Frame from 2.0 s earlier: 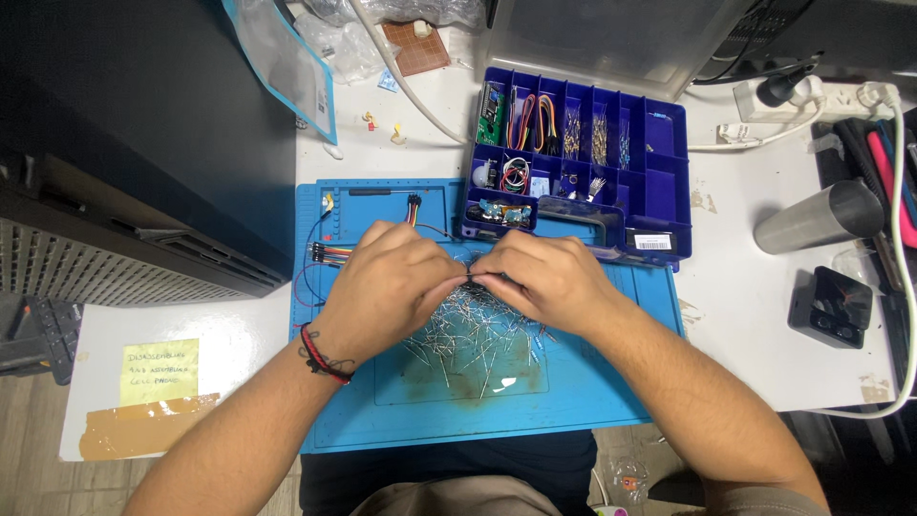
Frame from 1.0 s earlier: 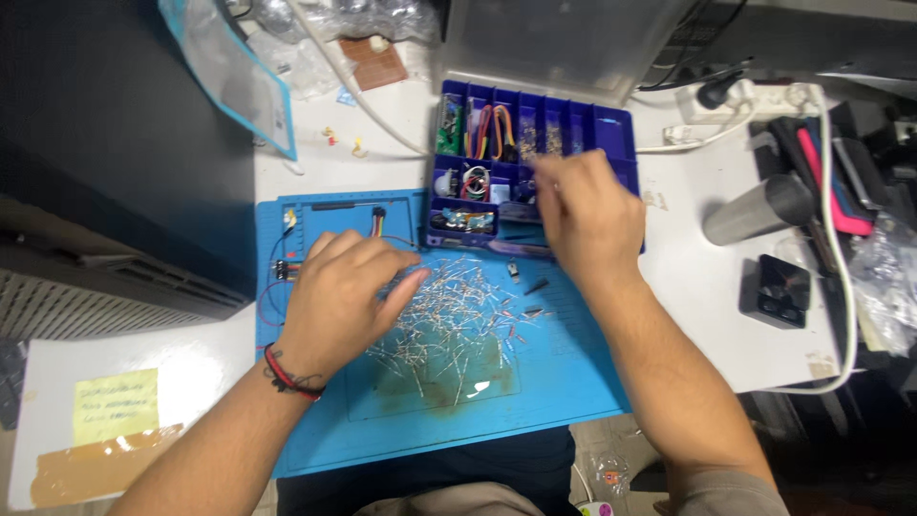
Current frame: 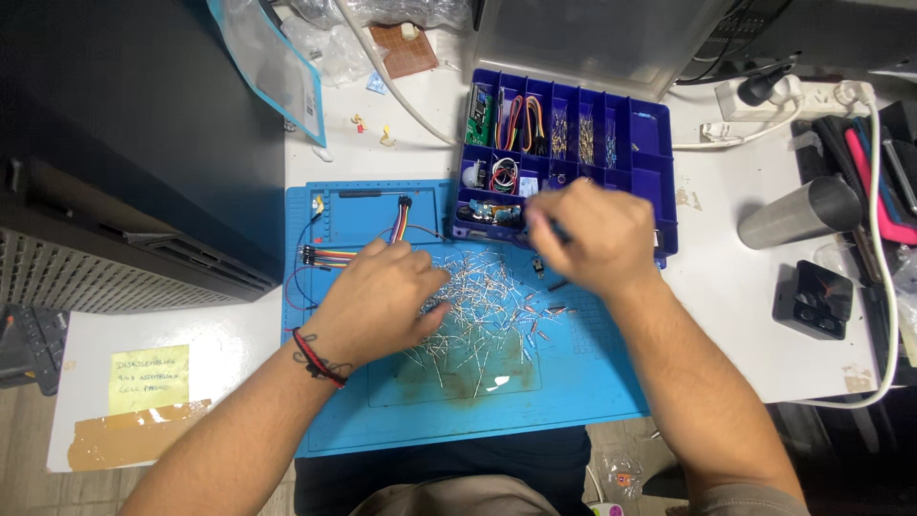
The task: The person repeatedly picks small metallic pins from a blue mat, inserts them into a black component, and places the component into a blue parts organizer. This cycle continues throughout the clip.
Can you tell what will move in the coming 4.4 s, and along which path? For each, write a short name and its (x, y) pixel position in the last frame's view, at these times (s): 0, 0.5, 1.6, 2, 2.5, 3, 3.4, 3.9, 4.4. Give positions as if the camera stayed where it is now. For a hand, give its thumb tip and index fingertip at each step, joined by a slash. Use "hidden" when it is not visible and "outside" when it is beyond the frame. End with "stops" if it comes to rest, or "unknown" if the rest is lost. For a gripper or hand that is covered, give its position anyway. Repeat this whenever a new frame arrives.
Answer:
left hand: (442, 309)/(439, 285) (450, 289)/(440, 290) (447, 278)/(450, 263) (455, 277)/(463, 271) (465, 288)/(470, 268) (462, 277)/(470, 269) stops
right hand: (531, 208)/(533, 208) (483, 274)/(485, 266) (475, 262)/(473, 261) (474, 268)/(474, 270) (477, 261)/(477, 264) (475, 263)/(478, 262) (477, 267)/(478, 263) (478, 270)/(479, 271) (475, 270)/(483, 274)

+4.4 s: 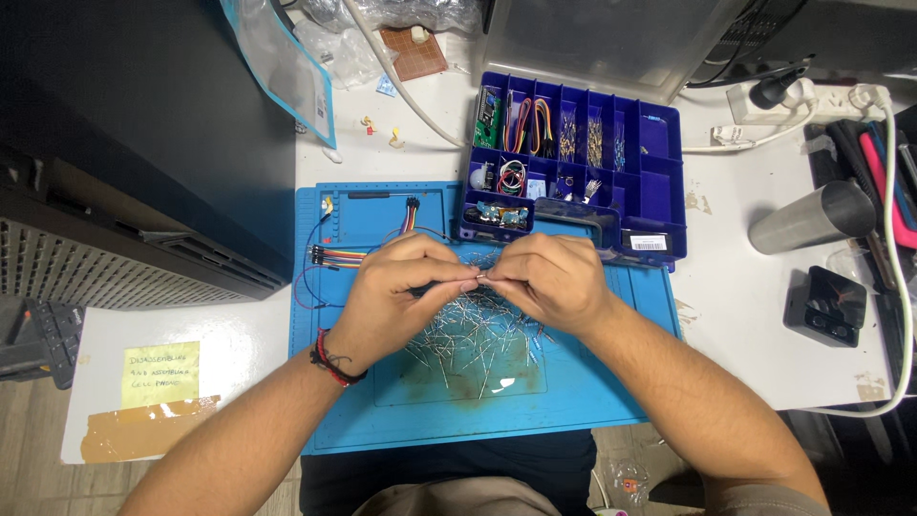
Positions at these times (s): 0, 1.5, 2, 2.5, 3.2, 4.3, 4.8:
small blue resistor: (480, 277) (473, 269) (475, 270) (474, 269) (601, 147) hidden hidden
left hand: (470, 279)/(478, 274) (465, 275)/(471, 267) (462, 276)/(473, 269) (460, 273)/(474, 265) (453, 260)/(453, 243) (462, 310)/(468, 294) (463, 296)/(458, 291)
right hand: (482, 272)/(490, 276) (482, 271)/(482, 273) (481, 270)/(483, 273) (482, 268)/(484, 271) (607, 150)/(609, 153) (514, 227)/(519, 223) (497, 253)/(495, 246)

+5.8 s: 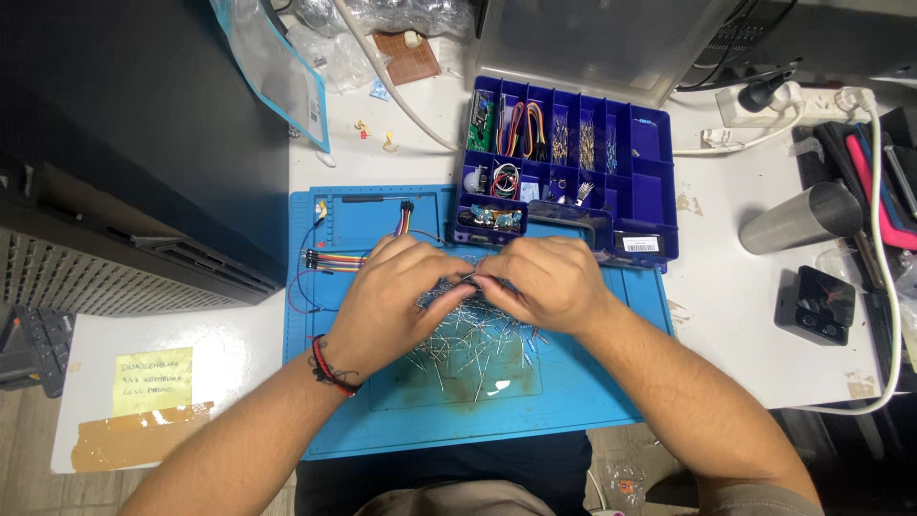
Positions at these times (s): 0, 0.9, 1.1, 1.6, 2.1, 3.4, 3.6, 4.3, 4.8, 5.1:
small blue resistor: (470, 277) (472, 289) (471, 286) (475, 284) (533, 200) hidden hidden hidden hidden hidden
left hand: (464, 290)/(471, 267) (459, 287)/(464, 288) (464, 286)/(467, 281) (463, 282)/(472, 285) (449, 259)/(453, 245) (428, 249)/(427, 264) (432, 250)/(433, 261) (450, 272)/(455, 265) (452, 277)/(455, 279) (457, 277)/(468, 275)
right hand: (476, 274)/(477, 271) (478, 284)/(478, 282) (478, 282)/(475, 280) (480, 284)/(480, 284) (549, 197)/(536, 200) (479, 284)/(477, 280) (471, 286)/(475, 282) (472, 267)/(470, 265) (472, 266)/(476, 263) (469, 265)/(470, 273)

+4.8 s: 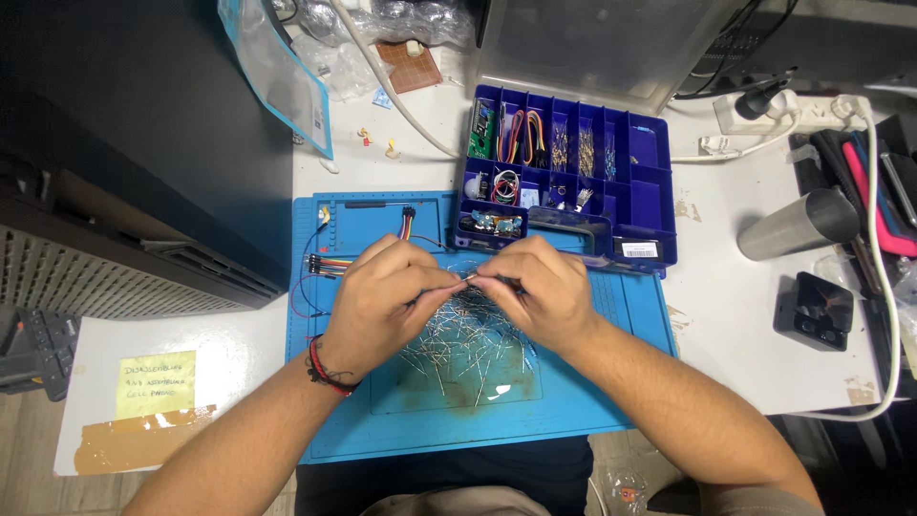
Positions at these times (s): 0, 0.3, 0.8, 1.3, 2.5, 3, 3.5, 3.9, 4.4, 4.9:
short rainbow jumper wire ribbon: (405, 229) (405, 229) (405, 229) (405, 229) (405, 229) (405, 229) (405, 229) (405, 229) (391, 233) (383, 224)
small blue resistor: (468, 278) (471, 278) (471, 279) (476, 277) (612, 143) hidden hidden hidden hidden hidden
left hand: (453, 282)/(457, 284) (459, 282)/(470, 280) (462, 280)/(466, 278) (453, 277)/(458, 277) (416, 235)/(423, 233) (419, 237)/(422, 236) (405, 238)/(399, 268) (400, 271)/(380, 251) (385, 256)/(382, 249) (374, 226)/(379, 212)
right hand: (474, 271)/(478, 269) (471, 270)/(471, 278) (478, 269)/(480, 277) (485, 270)/(489, 273) (619, 147)/(620, 143) (617, 146)/(619, 126) (465, 297)/(457, 285) (463, 297)/(458, 293) (466, 292)/(462, 290) (470, 280)/(461, 271)

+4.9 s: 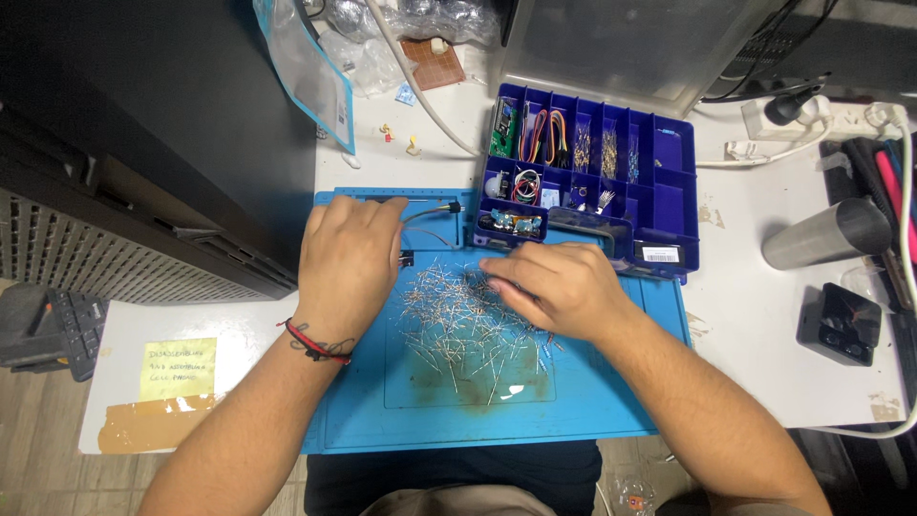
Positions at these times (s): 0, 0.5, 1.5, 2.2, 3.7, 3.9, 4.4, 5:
short rainbow jumper wire ribbon: (411, 218) (472, 236) (488, 276) (494, 276) (538, 127) (533, 128) (530, 133) (525, 133)
left hand: (395, 221)/(401, 207) (426, 249)/(454, 234) (472, 277)/(488, 255) (484, 290)/(494, 261) (464, 273)/(468, 251) (462, 270)/(466, 250) (463, 272)/(464, 257) (425, 239)/(420, 231)
right hand: (491, 278)/(481, 269) (506, 264)/(529, 219) (479, 297)/(481, 287) (497, 290)/(490, 253) (546, 106)/(542, 100) (539, 112)/(536, 100) (535, 118)/(539, 94) (536, 149)/(521, 66)

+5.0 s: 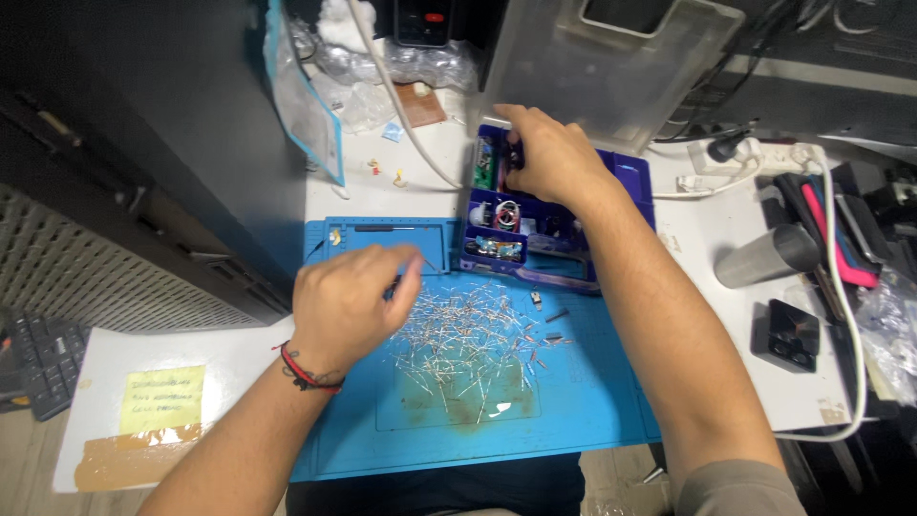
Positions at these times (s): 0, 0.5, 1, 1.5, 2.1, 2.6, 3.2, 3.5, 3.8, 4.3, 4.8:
thin orange-brown jumper wire: (405, 254) (405, 254) (412, 233) (454, 256) (582, 232) (576, 225) (558, 236) (541, 263) (497, 348) (507, 303) (460, 303)
left hand: (421, 263)/(415, 257) (364, 281)/(358, 278) (387, 265)/(392, 264) (423, 264)/(436, 259) (370, 264)/(388, 247) (341, 305)/(348, 316) (455, 294)/(463, 249) (460, 303)/(477, 272) (472, 313)/(462, 294) (491, 369)/(514, 358) (436, 270)/(448, 250)
right hand: (515, 183)/(500, 111) (490, 259)/(484, 242) (478, 277)/(471, 269) (483, 280)/(468, 255) (531, 258)/(524, 263) (523, 267)/(513, 269) (507, 277)/(502, 276) (494, 300)/(500, 304) (498, 333)/(507, 344) (518, 253)/(514, 257) (494, 341)/(472, 344)

